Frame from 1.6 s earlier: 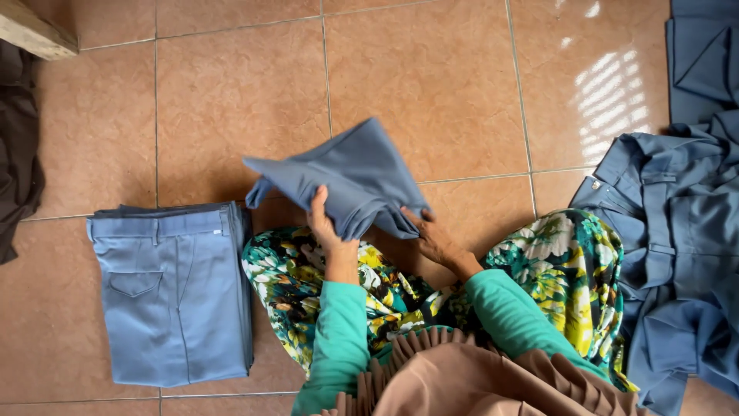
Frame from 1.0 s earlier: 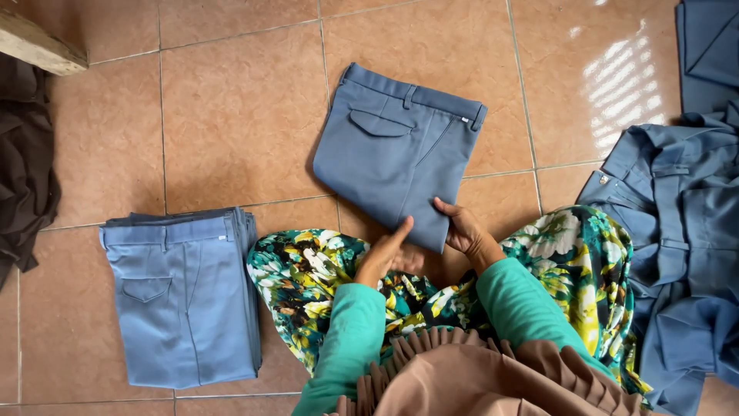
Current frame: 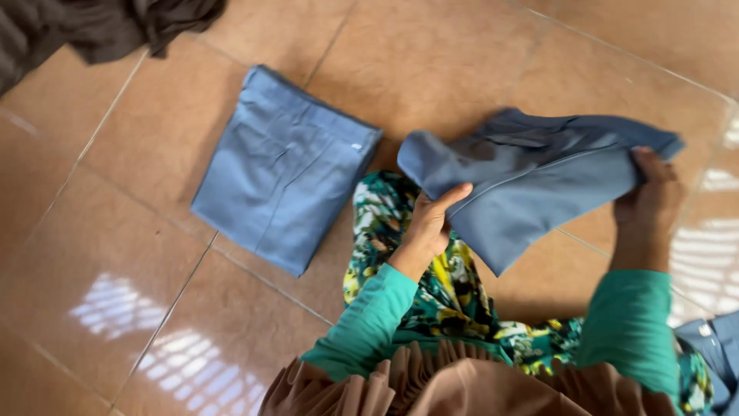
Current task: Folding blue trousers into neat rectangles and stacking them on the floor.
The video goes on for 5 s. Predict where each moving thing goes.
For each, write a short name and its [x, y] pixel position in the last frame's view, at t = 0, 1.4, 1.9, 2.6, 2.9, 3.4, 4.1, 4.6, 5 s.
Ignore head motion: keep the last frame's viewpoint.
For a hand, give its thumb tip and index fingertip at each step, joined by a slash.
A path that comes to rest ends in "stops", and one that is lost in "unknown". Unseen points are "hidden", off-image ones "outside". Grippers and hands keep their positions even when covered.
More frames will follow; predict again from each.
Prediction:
blue trousers: [537, 179] [274, 178] [291, 174] stops
left hand: [469, 188]/[461, 178] [256, 235]/[198, 237] [345, 173]/[317, 152] [492, 195]/[481, 162] [531, 217]/[527, 181] [635, 289]/[646, 254] outside [703, 407]/outside outside
right hand: [636, 148]/[646, 163] [363, 151]/[383, 138] [357, 165]/[355, 131] [492, 190]/[516, 161] [546, 213]/[574, 191] [654, 291]/[694, 280] outside outside outside

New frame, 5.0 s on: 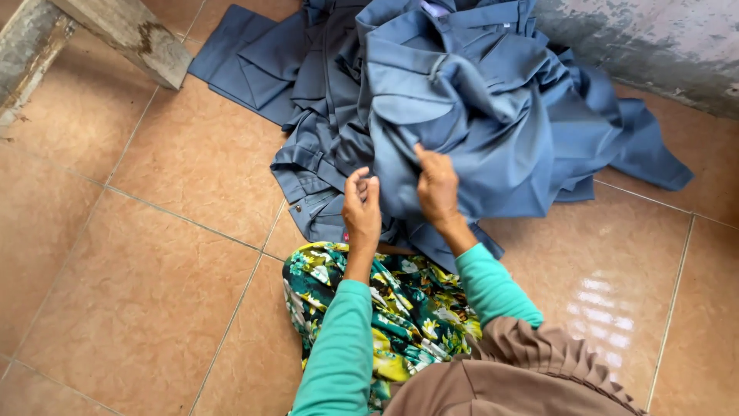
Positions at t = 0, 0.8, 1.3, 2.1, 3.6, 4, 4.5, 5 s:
blue trousers: [479, 133] [481, 170] [430, 202] [418, 213] [257, 265] [245, 279] [240, 286] [250, 282]
left hand: [372, 181]/[363, 171] [394, 234]/[381, 195] [233, 226]/[229, 216] [240, 261]/[264, 248] outside outside [190, 393]/[225, 380] [205, 372]/[233, 360]
right hand: [430, 168]/[415, 148] [436, 170]/[412, 140] [310, 170]/[312, 167] [255, 226]/[246, 214] [211, 362]/[180, 366] [224, 366]/[196, 364] [214, 371]/[201, 376] [245, 371]/[233, 366]

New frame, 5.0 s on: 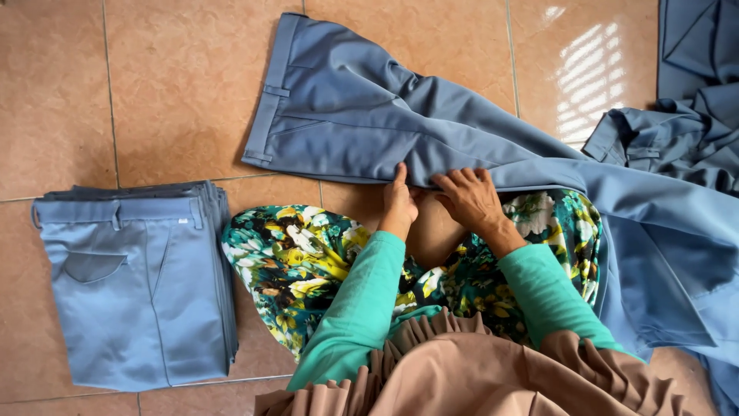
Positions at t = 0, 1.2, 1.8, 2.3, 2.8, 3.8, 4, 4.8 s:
blue trousers: [450, 139] [316, 122] [309, 111] [284, 75] [300, 119] [311, 122] [313, 122] [369, 114]
left hand: [404, 155]/[404, 169] [297, 157]/[300, 170] [304, 125]/[299, 144] [221, 75]/[216, 93] [252, 160]/[263, 168] [359, 197]/[357, 180] [359, 198]/[358, 180] [358, 171]/[356, 158]
right hand: [440, 193]/[442, 181] [404, 172]/[390, 144] [464, 158]/[461, 144] [545, 74]/[524, 69] [490, 162]/[482, 158] [503, 161]/[523, 159] [507, 163]/[524, 158] [584, 134]/[609, 118]

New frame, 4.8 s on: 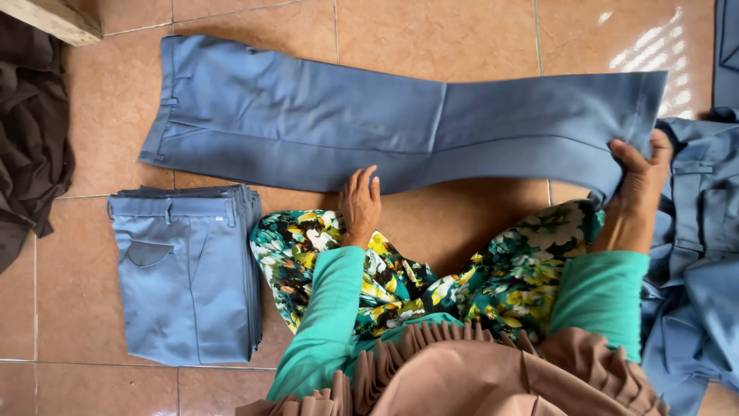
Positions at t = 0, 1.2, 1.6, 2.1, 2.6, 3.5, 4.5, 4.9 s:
blue trousers: [387, 127] [375, 134] [374, 140] [443, 143] [451, 139] [434, 159] [431, 139] [443, 126]
left hand: [376, 180]/[375, 168] [368, 150]/[370, 149] [369, 171]/[365, 153] [446, 193]/[449, 165] [366, 136]/[384, 142] [379, 192]/[351, 186] [406, 136]/[400, 119] [361, 146]/[356, 147]
right hand: [608, 146]/[639, 129] [452, 140]/[462, 111] [512, 173]/[532, 157] [585, 141]/[591, 116] [420, 150]/[436, 109] [450, 238]/[464, 182] [468, 188]/[480, 183] [479, 189]/[491, 172]

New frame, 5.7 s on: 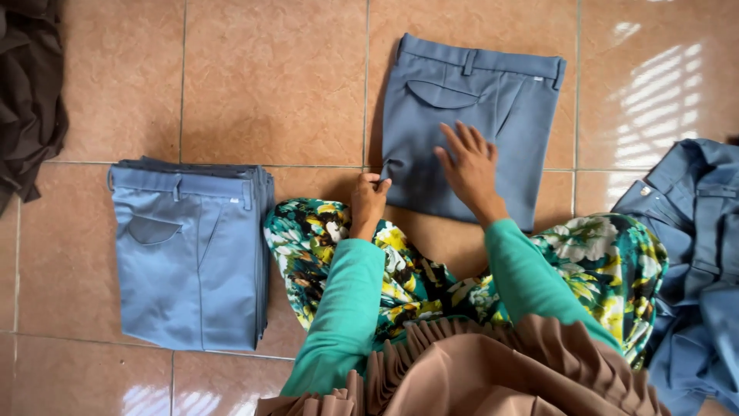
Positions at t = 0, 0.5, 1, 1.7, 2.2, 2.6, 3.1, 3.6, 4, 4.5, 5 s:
blue trousers: [471, 133] [478, 137] [461, 132] [444, 138] [424, 147] [251, 151] [197, 253] [199, 246] [195, 253] stops
left hand: [389, 179]/[377, 178] [390, 184]/[379, 181] [366, 166]/[357, 153] [429, 196]/[415, 196] [370, 192]/[360, 178] [186, 263]/[167, 246] [211, 342]/[190, 344] [207, 337]/[167, 356] [225, 260]/[181, 257] [249, 227]/[209, 218] [336, 187]/[311, 166]
right hand: [442, 151]/[444, 128] [402, 129]/[409, 117] [507, 194]/[535, 172] [465, 198]/[465, 193] [505, 138]/[518, 149] [293, 97]/[288, 68] [235, 215]/[241, 185] [239, 201]/[247, 166] [227, 232]/[194, 210] [255, 217]/[220, 195] [342, 183]/[334, 148]

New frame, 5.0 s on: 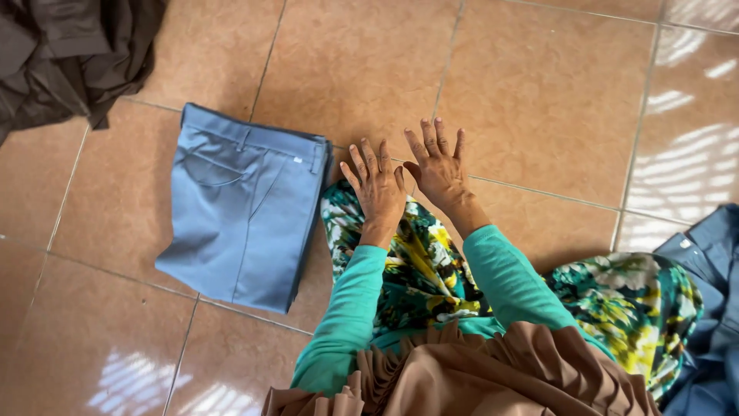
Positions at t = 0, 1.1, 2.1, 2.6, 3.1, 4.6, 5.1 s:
blue trousers: outside outside [720, 397] [708, 386] [693, 309] [498, 182] [510, 188]
left hand: [400, 168]/[384, 141] outside outside outside [682, 165]/[672, 152] [341, 113]/[326, 128] [468, 164]/[459, 182]
right hand: [406, 165]/[408, 131] outside outside outside outside [469, 186]/[459, 165] [491, 197]/[488, 193]

